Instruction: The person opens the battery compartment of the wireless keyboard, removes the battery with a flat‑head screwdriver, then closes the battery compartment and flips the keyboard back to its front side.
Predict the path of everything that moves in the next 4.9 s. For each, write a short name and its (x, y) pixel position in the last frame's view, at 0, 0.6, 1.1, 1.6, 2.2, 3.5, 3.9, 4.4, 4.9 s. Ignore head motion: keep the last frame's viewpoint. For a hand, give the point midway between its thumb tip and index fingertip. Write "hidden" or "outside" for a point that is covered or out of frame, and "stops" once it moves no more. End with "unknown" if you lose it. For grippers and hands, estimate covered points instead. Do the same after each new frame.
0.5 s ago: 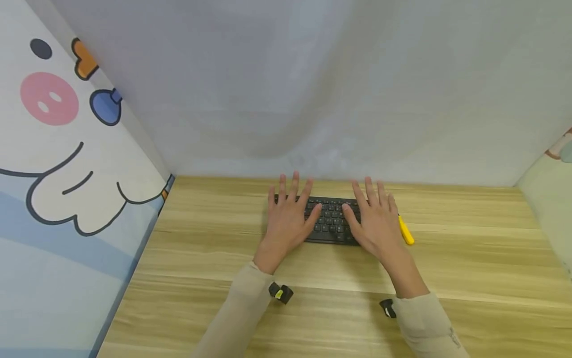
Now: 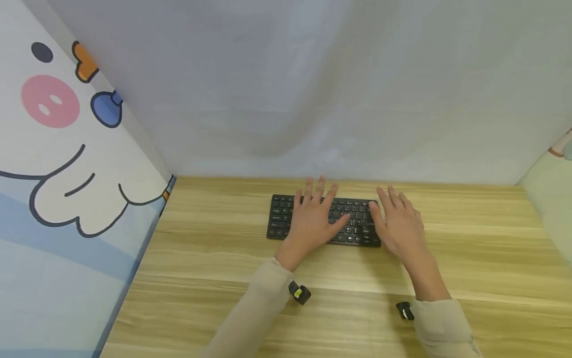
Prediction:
black wireless keyboard: (324, 221) (324, 221) (324, 221) (324, 219) (324, 219) (316, 197) (316, 199) (315, 198) (308, 202)
left hand: (336, 197) (359, 209) (363, 217) (365, 219) (365, 216) (346, 183) (338, 179) (322, 170) (302, 172)
right hand: (366, 194) (383, 206) (393, 216) stops

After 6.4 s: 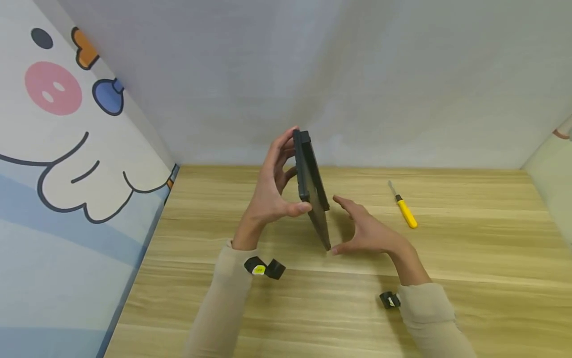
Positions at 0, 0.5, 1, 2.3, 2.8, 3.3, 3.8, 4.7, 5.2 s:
black wireless keyboard: (313, 191) (313, 190) (307, 187) (298, 193) (294, 198) (291, 206) (288, 212) stops
small black battery cover: hidden hidden (329, 195) (336, 180) (332, 181) (326, 186) (323, 193) stops
left hand: (298, 163) (293, 160) (275, 158) (246, 183) (244, 193) (245, 203) (244, 209) (245, 212) (252, 204)
right hand: (327, 220) (322, 222) (326, 219) (342, 204) (337, 202) (330, 205) (325, 210) (326, 213) (325, 207)

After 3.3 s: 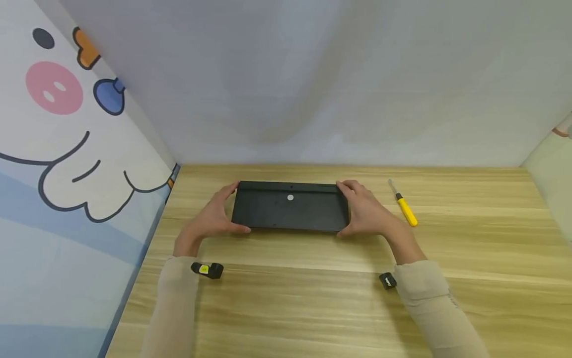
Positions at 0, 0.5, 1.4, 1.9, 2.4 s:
left hand: (244, 204) (244, 210) (245, 212) (252, 204) (267, 197)
right hand: (330, 207) (325, 212) (326, 215) (325, 209) (321, 200)

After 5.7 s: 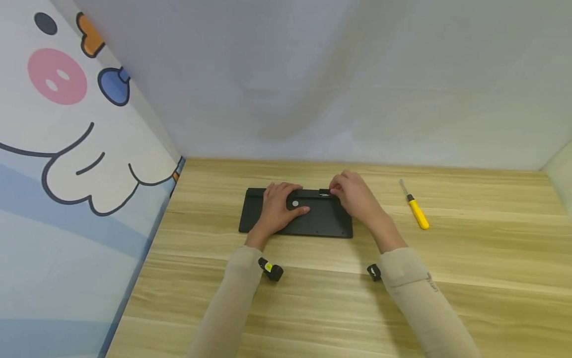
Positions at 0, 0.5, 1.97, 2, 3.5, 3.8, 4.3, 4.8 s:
small black battery cover: (329, 191) (333, 180) stops
right hand: (325, 189) (328, 183) (329, 182) (329, 182) (353, 184) (369, 187) (389, 194) (403, 198)

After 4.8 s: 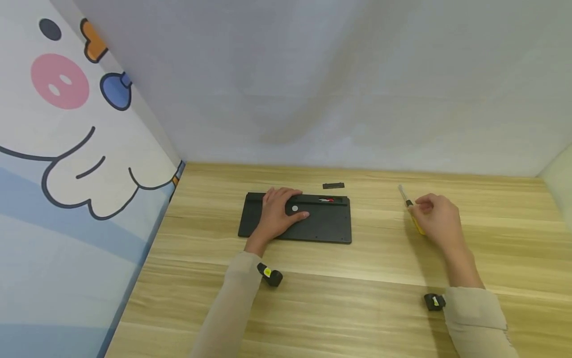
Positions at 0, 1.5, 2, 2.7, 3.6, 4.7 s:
yellow-handled screwdriver: (413, 211) (411, 204) (405, 197) (384, 189) (362, 194) (351, 192)
right hand: (402, 204) (400, 200) (391, 196) (372, 191) (349, 196) (342, 195)

